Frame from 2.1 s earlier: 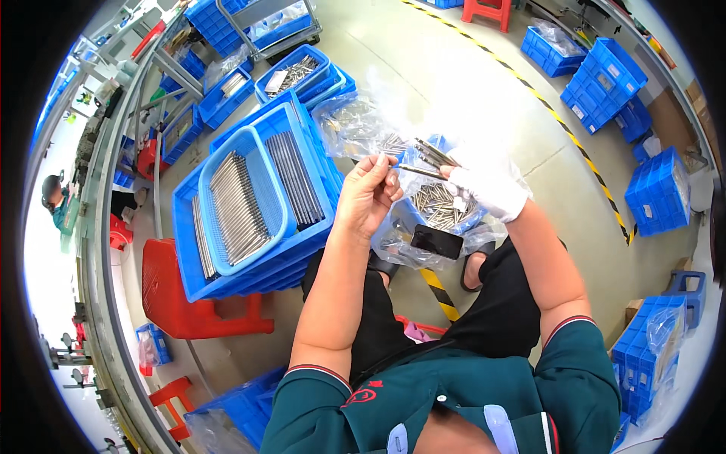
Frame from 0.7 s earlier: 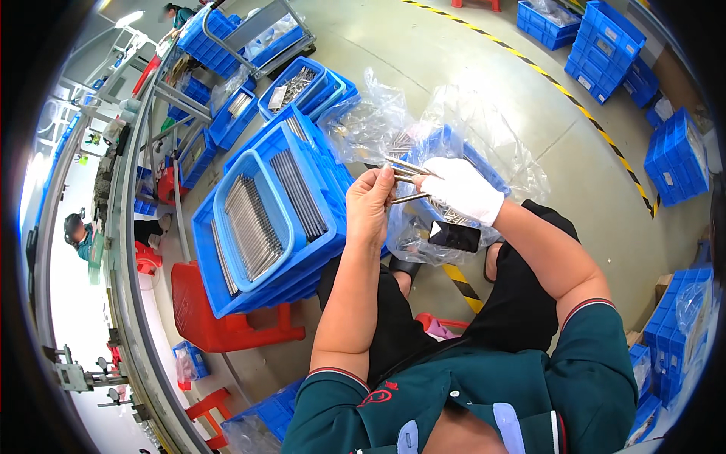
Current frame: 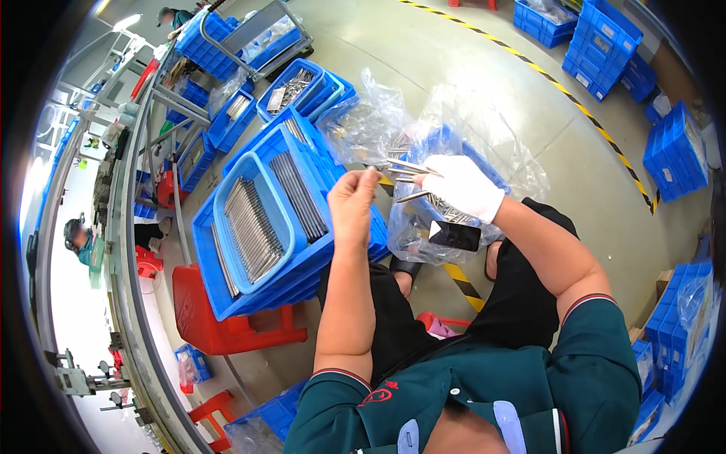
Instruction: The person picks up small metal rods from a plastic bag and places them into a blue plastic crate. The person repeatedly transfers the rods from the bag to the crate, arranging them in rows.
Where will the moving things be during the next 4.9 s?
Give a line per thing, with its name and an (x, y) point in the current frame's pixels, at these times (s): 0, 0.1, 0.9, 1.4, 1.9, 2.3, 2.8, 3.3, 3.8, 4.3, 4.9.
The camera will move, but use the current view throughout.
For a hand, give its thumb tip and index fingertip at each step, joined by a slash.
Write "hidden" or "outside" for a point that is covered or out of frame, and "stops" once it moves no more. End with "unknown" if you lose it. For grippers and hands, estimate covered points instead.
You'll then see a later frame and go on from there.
bunch of metal rods: (411, 175) (411, 175) (407, 186) (407, 196) (404, 171) (414, 218) (417, 178) (416, 167) (419, 216) (409, 175) (411, 172)
left hand: (372, 169)/(379, 178) (370, 169)/(378, 177) (366, 170)/(374, 178) (381, 179)/(385, 186) (355, 165)/(373, 169) (392, 160)/(407, 175) (400, 162)/(416, 147) (388, 155)/(395, 167) (410, 175)/(401, 178) (367, 161)/(376, 171) (380, 171)/(391, 177)
right hand: (418, 182)/(427, 183) (418, 183)/(426, 185) (415, 192)/(427, 194) (413, 201)/(427, 201) (414, 182)/(420, 194) (402, 215)/(408, 224) (407, 155)/(405, 152) (422, 149)/(419, 150) (414, 214)/(417, 228) (422, 186)/(426, 196) (423, 183)/(428, 194)

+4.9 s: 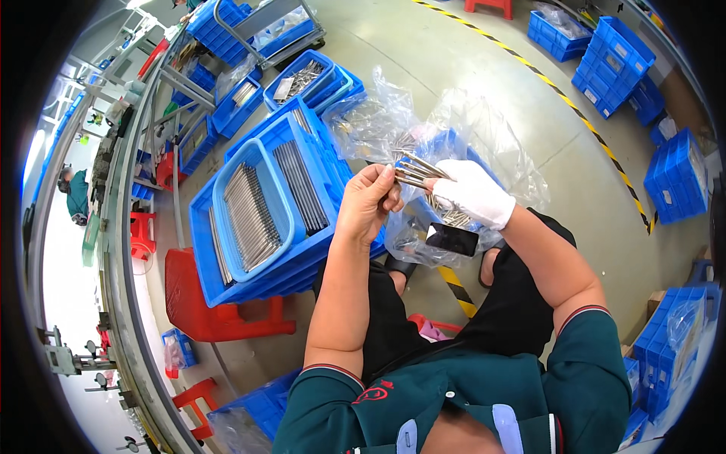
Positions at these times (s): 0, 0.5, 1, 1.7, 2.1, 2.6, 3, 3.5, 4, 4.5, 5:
bunch of metal rods: (419, 171) (420, 173) (416, 178) (416, 176) (416, 175) (416, 176) (412, 184) (413, 187) (412, 197) stops
left hand: (388, 168)/(398, 175) (392, 173)/(396, 175) (392, 171)/(395, 178) (395, 176)/(398, 179) (388, 171)/(398, 175) (392, 175)/(393, 174) (388, 177)/(391, 177) (379, 176)/(382, 177) (386, 180)/(388, 179) (382, 179)/(384, 185) (381, 175)/(392, 173)
right hand: (430, 184)/(433, 195) (430, 185)/(433, 192) (427, 189)/(434, 191) (428, 185)/(434, 188) (427, 182)/(437, 183) (427, 184)/(435, 185) (423, 193)/(431, 194) (422, 198)/(431, 197) (421, 205)/(429, 203) (417, 206)/(427, 210) (418, 203)/(424, 213)

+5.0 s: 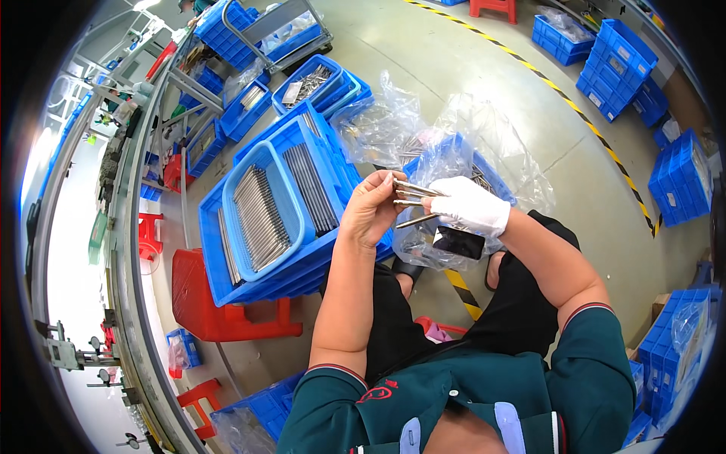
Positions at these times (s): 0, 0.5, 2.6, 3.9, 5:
bunch of metal rods: (417, 196) (418, 206) (266, 229) (263, 243) hidden
single metal rod: hidden hidden (192, 266) (205, 259) (260, 227)
left hand: (390, 177)/(400, 176) (394, 183)/(401, 182) (178, 295)/(193, 283) (189, 286)/(205, 276) (191, 289)/(207, 280)
right hand: (426, 204)/(431, 215) (425, 215)/(431, 223) (268, 227)/(275, 222) (260, 239)/(264, 236) (264, 225)/(272, 221)

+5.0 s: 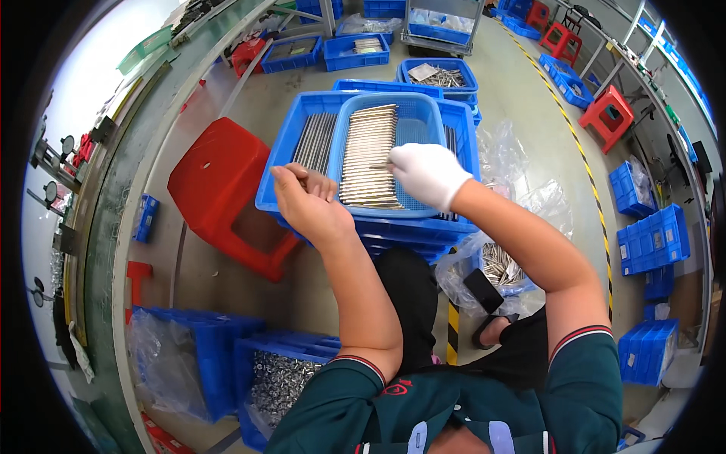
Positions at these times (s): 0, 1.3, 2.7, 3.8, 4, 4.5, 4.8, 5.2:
bunch of metal rods: hidden hidden hidden hidden hidden (513, 258) (544, 231) (553, 233)
left hand: (271, 168)/(303, 174) (305, 154)/(332, 154) (528, 203)/(530, 211) (526, 201)/(530, 213) (526, 200)/(531, 212) (528, 201)/(529, 212) (530, 200)/(530, 210) (532, 208)/(533, 216)
right hand: (395, 168)/(397, 170) (402, 169)/(393, 159) (506, 270)/(505, 271) (482, 281)/(482, 282) (486, 280)/(486, 280) (508, 261)/(509, 267) (544, 241)/(538, 248) (551, 248)/(544, 247)

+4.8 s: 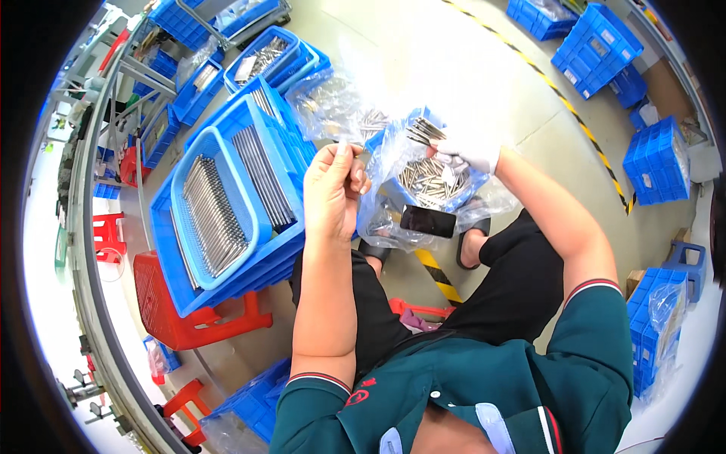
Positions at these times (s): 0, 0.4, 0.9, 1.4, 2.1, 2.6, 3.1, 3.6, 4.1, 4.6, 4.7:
bunch of metal rods: (428, 135) (417, 146) (404, 154) (403, 153) (398, 153) (397, 165) (400, 169) (400, 163) (396, 162) (389, 171) (386, 171)
left hand: (343, 143)/(357, 150) (354, 147)/(367, 152) (369, 155)/(377, 155) (362, 155)/(375, 152) (369, 156)/(373, 159) (356, 155)/(365, 162) (360, 165)/(368, 165) (351, 164)/(364, 161) (360, 162)/(368, 161) (349, 157)/(353, 159) (358, 160)/(361, 162)
right hand: (435, 147)/(435, 157) (423, 166)/(420, 167) (414, 169)/(416, 170) (412, 168)/(413, 165) (407, 167)/(409, 165) (401, 184)/(407, 190) (405, 188)/(407, 195) (405, 183)/(406, 193) (400, 179)/(403, 191) (394, 185)/(401, 199) (391, 187)/(400, 202)

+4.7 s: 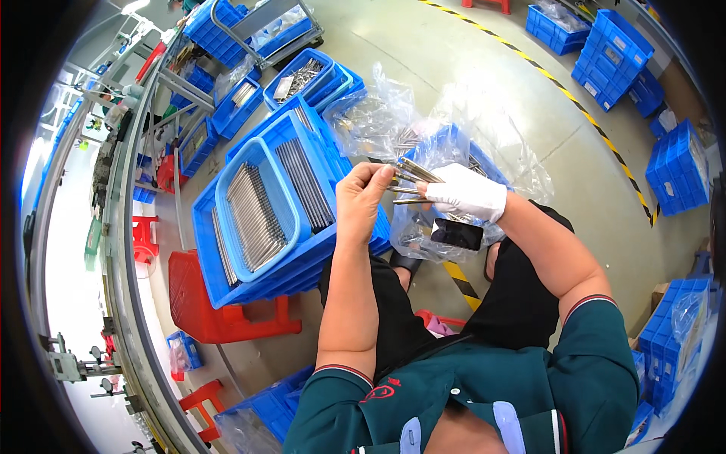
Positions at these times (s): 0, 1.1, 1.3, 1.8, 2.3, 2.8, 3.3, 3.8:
bunch of metal rods: (414, 178) (417, 181) (416, 180) (418, 182) (413, 192) stops
right hand: (418, 191)/(426, 206) (418, 193)/(430, 206) (418, 192)/(430, 206) (418, 191)/(430, 208) (416, 199)/(430, 216) (415, 198)/(429, 215) (414, 208)/(428, 222) (415, 201)/(429, 218)

